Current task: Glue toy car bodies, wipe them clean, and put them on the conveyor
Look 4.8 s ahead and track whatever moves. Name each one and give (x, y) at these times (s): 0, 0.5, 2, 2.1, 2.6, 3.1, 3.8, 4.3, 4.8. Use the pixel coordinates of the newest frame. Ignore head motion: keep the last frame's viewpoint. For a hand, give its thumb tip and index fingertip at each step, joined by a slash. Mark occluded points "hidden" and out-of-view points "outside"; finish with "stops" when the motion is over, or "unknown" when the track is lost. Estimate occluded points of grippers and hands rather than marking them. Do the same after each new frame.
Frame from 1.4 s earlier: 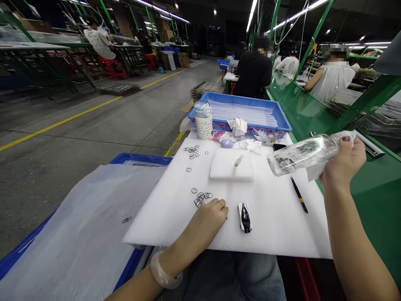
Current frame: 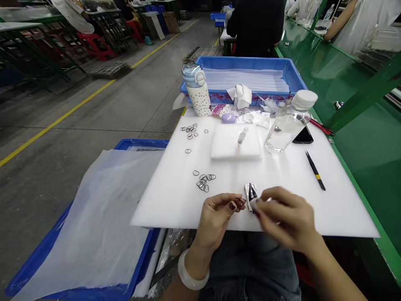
black and white toy car body: (252, 196) (253, 195) (252, 200) (253, 200) (252, 200) (247, 202) (262, 196) outside outside
black and white toy car body: (339, 105) (339, 105) (339, 105) (339, 105) (339, 105) (339, 105) (339, 105) (339, 105) (361, 119)
white wiping cloth: (257, 203) (263, 196) (262, 198) (262, 198) (261, 198) (258, 202) (280, 168) stops
left hand: (240, 203)/(239, 197) (256, 203)/(259, 198) (247, 202)/(255, 188) (247, 201)/(254, 187) (247, 203)/(255, 187) (248, 203)/(251, 192) (231, 200)/(251, 182) (224, 196)/(252, 191) (235, 184)/(248, 180)
right hand: (261, 205)/(254, 208) (264, 195)/(261, 195) (259, 198)/(260, 203) (259, 197)/(259, 201) (260, 198)/(261, 201) (263, 207)/(255, 202) (273, 202)/(268, 179) (397, 188)/outside (348, 133)/(356, 135)

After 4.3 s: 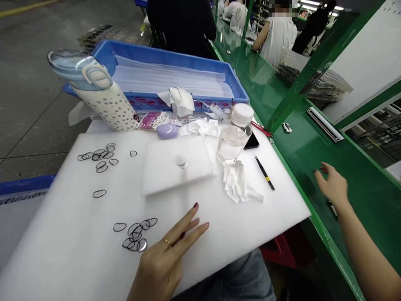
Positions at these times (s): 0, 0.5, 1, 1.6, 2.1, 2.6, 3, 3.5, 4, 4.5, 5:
black and white toy car body: (286, 128) (287, 127) (312, 181) (245, 205) (206, 256) (215, 256) (212, 247) (212, 245) (214, 241) (216, 238) (220, 244)
glue syringe: (181, 161) (181, 161) (181, 161) (181, 161) (183, 163) (228, 215) (251, 238) (247, 238) (250, 237) (249, 241) (259, 240)
left hand: (172, 245)/(207, 226) (184, 224)/(201, 213) (199, 241)/(211, 228) (202, 244)/(203, 217) (212, 260)/(220, 227) (220, 247)/(219, 227) (219, 238)/(218, 226) (219, 239)/(218, 229) (219, 239)/(218, 227) (218, 239)/(218, 225) (224, 249)/(219, 228)
right hand: (314, 171)/(318, 163) (282, 131)/(287, 132) (312, 178)/(313, 179) (263, 195)/(260, 189) (175, 171)/(182, 173) (209, 210)/(219, 216) (289, 216)/(255, 246) (273, 221)/(249, 246) (280, 216)/(250, 247) (282, 222)/(248, 252) (272, 205)/(229, 231)

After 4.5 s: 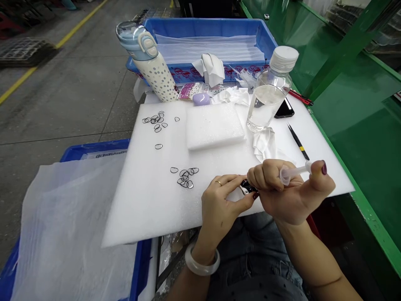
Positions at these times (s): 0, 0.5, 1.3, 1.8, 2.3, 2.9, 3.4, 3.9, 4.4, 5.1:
black and white toy car body: (248, 187) (251, 194) (240, 179) (240, 179) (240, 179) (240, 179) (240, 179) (240, 177) (241, 181) (242, 189)
white wiping cloth: (264, 144) (270, 143) (280, 142) (294, 158) (310, 175) (235, 197) (258, 190) (253, 174) (251, 176) (257, 180)
glue syringe: (288, 174) (311, 143) (219, 115) stops
left hand: (249, 191)/(249, 179) (253, 201)/(250, 183) (195, 183)/(199, 179) (195, 192)/(200, 187) (228, 192)/(227, 187) (230, 192)/(231, 191) (231, 197)/(232, 192) (243, 186)/(245, 180) (235, 184)/(237, 173) (244, 194)/(244, 178)

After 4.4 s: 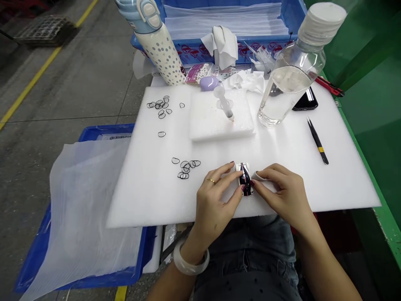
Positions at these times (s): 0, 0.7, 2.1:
black and white toy car body: (245, 180) (246, 188) (278, 180)
white wiping cloth: (257, 176) (264, 182) (298, 155)
left hand: (238, 183)/(242, 172) (247, 194)/(249, 177) (229, 185)/(242, 170)
right hand: (255, 180)/(254, 178) (269, 188)/(266, 185) (279, 186)/(280, 163)

